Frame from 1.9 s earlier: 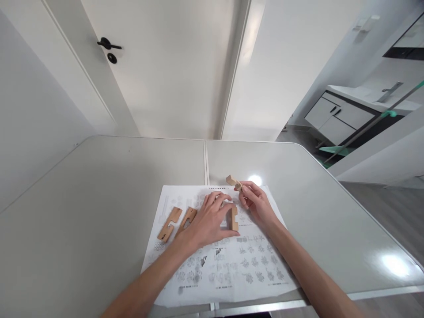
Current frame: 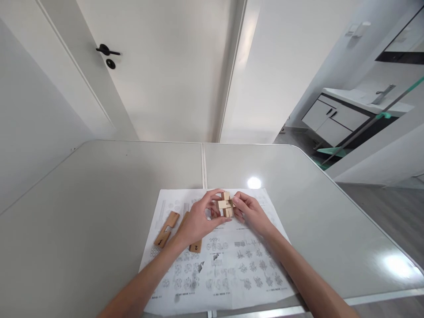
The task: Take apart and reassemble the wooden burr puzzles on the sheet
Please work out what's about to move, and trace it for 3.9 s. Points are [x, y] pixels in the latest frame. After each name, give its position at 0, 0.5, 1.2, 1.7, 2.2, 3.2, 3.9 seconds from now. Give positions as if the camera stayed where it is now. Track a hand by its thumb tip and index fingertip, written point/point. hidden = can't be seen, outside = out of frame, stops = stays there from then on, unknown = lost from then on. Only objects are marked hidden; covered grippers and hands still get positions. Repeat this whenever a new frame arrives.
light notched wooden block: [227, 204] [230, 210] [222, 207] [218, 197] [207, 189] [218, 202] [222, 201]
light notched wooden block: [227, 208] [231, 220] [227, 215] [220, 206] [210, 195] [221, 208] [221, 209]
light notched wooden block: hidden hidden hidden hidden [218, 210] [226, 205] [226, 203]
left hand: [231, 220]/[225, 193] [235, 232]/[233, 206] [231, 215]/[231, 202] [230, 214]/[220, 192] [219, 200]/[207, 183] [226, 217]/[223, 194] [215, 200]/[221, 193]
right hand: [233, 198]/[238, 209] [234, 194]/[242, 217] [229, 201]/[237, 217] [234, 197]/[232, 210] [216, 221]/[216, 202] [230, 205]/[227, 196] [229, 205]/[226, 197]

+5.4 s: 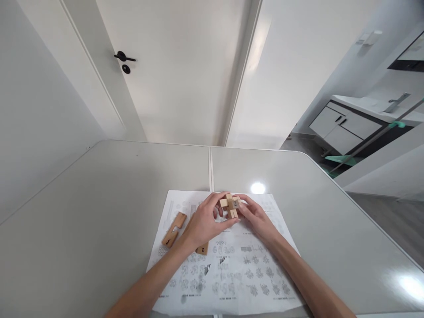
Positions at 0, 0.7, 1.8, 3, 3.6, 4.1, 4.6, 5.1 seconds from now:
light notched wooden block: [227, 202] [232, 205] hidden [266, 191] stops
light notched wooden block: [232, 208] [233, 210] hidden [265, 192] stops
light notched wooden block: [231, 207] [234, 208] hidden [263, 193] stops
flat brown notched wooden slat: [174, 230] [174, 230] [174, 231] [168, 225] [172, 202] [230, 199] [228, 205] [228, 211]
flat brown wooden slat with slot: [203, 246] [203, 246] [203, 246] [220, 237] [242, 209] [247, 194] [237, 197] [234, 203]
left hand: [238, 220]/[234, 197] [231, 216]/[236, 195] [182, 221]/[184, 205] [167, 234]/[168, 211] [172, 207]/[168, 212] [227, 200]/[228, 211] [225, 205]/[230, 215] [227, 209]/[230, 219]
right hand: [242, 203]/[231, 200] [240, 203]/[234, 207] [256, 196]/[255, 195] [206, 262]/[203, 219] [220, 225]/[225, 201] [246, 195]/[239, 190] [247, 205]/[235, 190] [248, 210]/[232, 195]

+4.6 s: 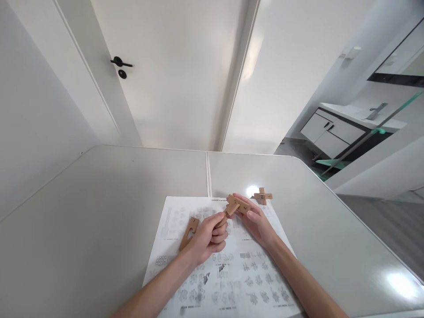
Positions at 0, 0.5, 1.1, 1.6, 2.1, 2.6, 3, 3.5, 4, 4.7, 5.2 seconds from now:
flat brown notched wooden slat: [229, 212] [228, 218] [228, 221] [229, 221] [229, 221] [229, 223] [232, 221] [233, 220] [233, 219] [191, 190] [213, 202]
flat brown wooden slat with slot: [238, 205] [236, 211] [236, 214] [236, 214] [235, 215] [233, 218] [233, 219] [231, 221] [232, 222] [191, 189] [213, 204]
left hand: [226, 212]/[230, 222] [227, 217]/[230, 227] [228, 218]/[231, 230] [229, 218]/[231, 230] [228, 218]/[230, 230] [229, 218]/[226, 231] [231, 219]/[224, 233] [230, 219]/[221, 234] [230, 218]/[224, 234] [193, 191]/[198, 199] [211, 204]/[216, 213]
right hand: [247, 212]/[234, 196] [248, 217]/[232, 202] [249, 222]/[231, 204] [249, 224]/[231, 203] [247, 226]/[229, 204] [245, 231]/[228, 205] [245, 232]/[226, 210] [243, 236]/[225, 215] [245, 233]/[227, 217] [244, 224]/[228, 206] [219, 247]/[215, 226]

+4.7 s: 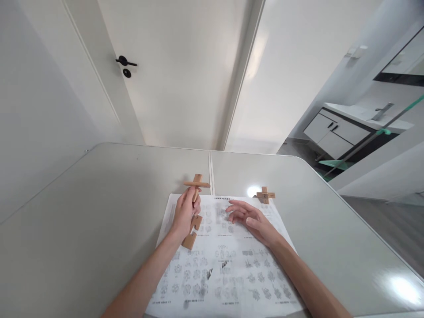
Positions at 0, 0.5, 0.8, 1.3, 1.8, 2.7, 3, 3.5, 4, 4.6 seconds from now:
flat brown notched wooden slat: [196, 186] [217, 198] [210, 195] [212, 193] [211, 194] [219, 199] [225, 205] [225, 211] [226, 206] [227, 210]
flat brown notched wooden slat: [193, 232] [193, 232] [193, 232] [207, 246] [226, 223] [238, 202] [237, 209] [234, 208] [230, 206] [227, 211]
flat brown wooden slat with slot: [197, 185] [218, 199] [211, 195] [212, 193] [211, 193] [220, 198] [224, 204] [225, 205] [224, 205] [226, 210]
left hand: [197, 187]/[202, 196] [214, 200]/[219, 210] [209, 197]/[215, 205] [211, 196]/[215, 204] [212, 195]/[216, 201] [219, 200]/[220, 211] [226, 206]/[223, 217] [225, 209]/[218, 220] [230, 211]/[230, 222] [237, 226]/[231, 227]
right hand: [247, 220]/[231, 203] [222, 242]/[219, 222] [216, 250]/[210, 231] [213, 252]/[206, 241] [230, 221]/[229, 225] [243, 204]/[239, 210] [241, 209]/[229, 206] [239, 210]/[229, 205] [237, 210]/[233, 210] [234, 213]/[232, 213]

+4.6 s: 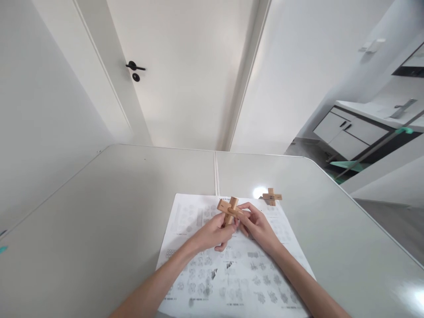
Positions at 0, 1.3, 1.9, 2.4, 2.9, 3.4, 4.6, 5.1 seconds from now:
flat brown notched wooden slat: [231, 210] [255, 193] [261, 191] stops
flat brown notched wooden slat: [232, 211] [254, 194] [259, 195] stops
flat brown wooden slat with slot: [231, 210] [254, 195] [258, 194] stops
left hand: [241, 227]/[236, 227] [241, 222]/[226, 224] [229, 207]/[218, 219] [223, 202]/[216, 214] stops
right hand: [238, 213]/[236, 213] [252, 196]/[249, 200] [247, 202]/[249, 212] stops

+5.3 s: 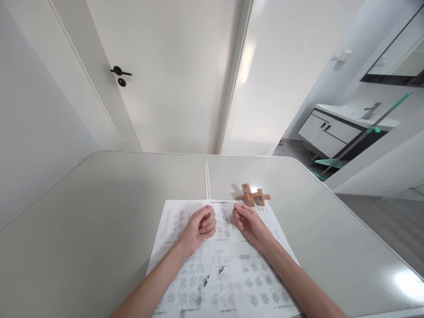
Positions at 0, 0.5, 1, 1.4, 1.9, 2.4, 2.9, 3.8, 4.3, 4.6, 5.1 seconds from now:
light notched wooden block: [264, 197] [264, 197] [264, 197] [264, 197] [262, 197] [268, 195] [250, 199] [225, 210] [225, 212] [226, 212] [231, 218]
light notched wooden block: [261, 198] [261, 198] [261, 198] [261, 198] [259, 195] [268, 193] [255, 198] [231, 210] [230, 210] [232, 211] [235, 217]
light notched wooden block: [259, 200] [259, 200] [259, 200] [259, 199] [258, 199] [266, 196] [250, 200] [226, 209] [226, 210] [227, 211] [231, 216]
left hand: [214, 207]/[205, 221] [214, 208]/[205, 221] [215, 209]/[204, 222] [213, 205]/[201, 225] [213, 207]/[201, 225] [213, 206]/[202, 223] [227, 215]/[224, 226] [228, 217]/[218, 202] [227, 218]/[219, 203] [227, 220]/[219, 203] [231, 227]/[223, 205]
right hand: [238, 206]/[240, 215] [238, 206]/[240, 214] [238, 206]/[240, 215] [254, 199]/[252, 209] [268, 193]/[269, 193] [275, 191]/[275, 194] [262, 195]/[254, 195] [229, 214]/[229, 214] [230, 216]/[229, 216] [232, 213]/[233, 220] [237, 217]/[238, 228]

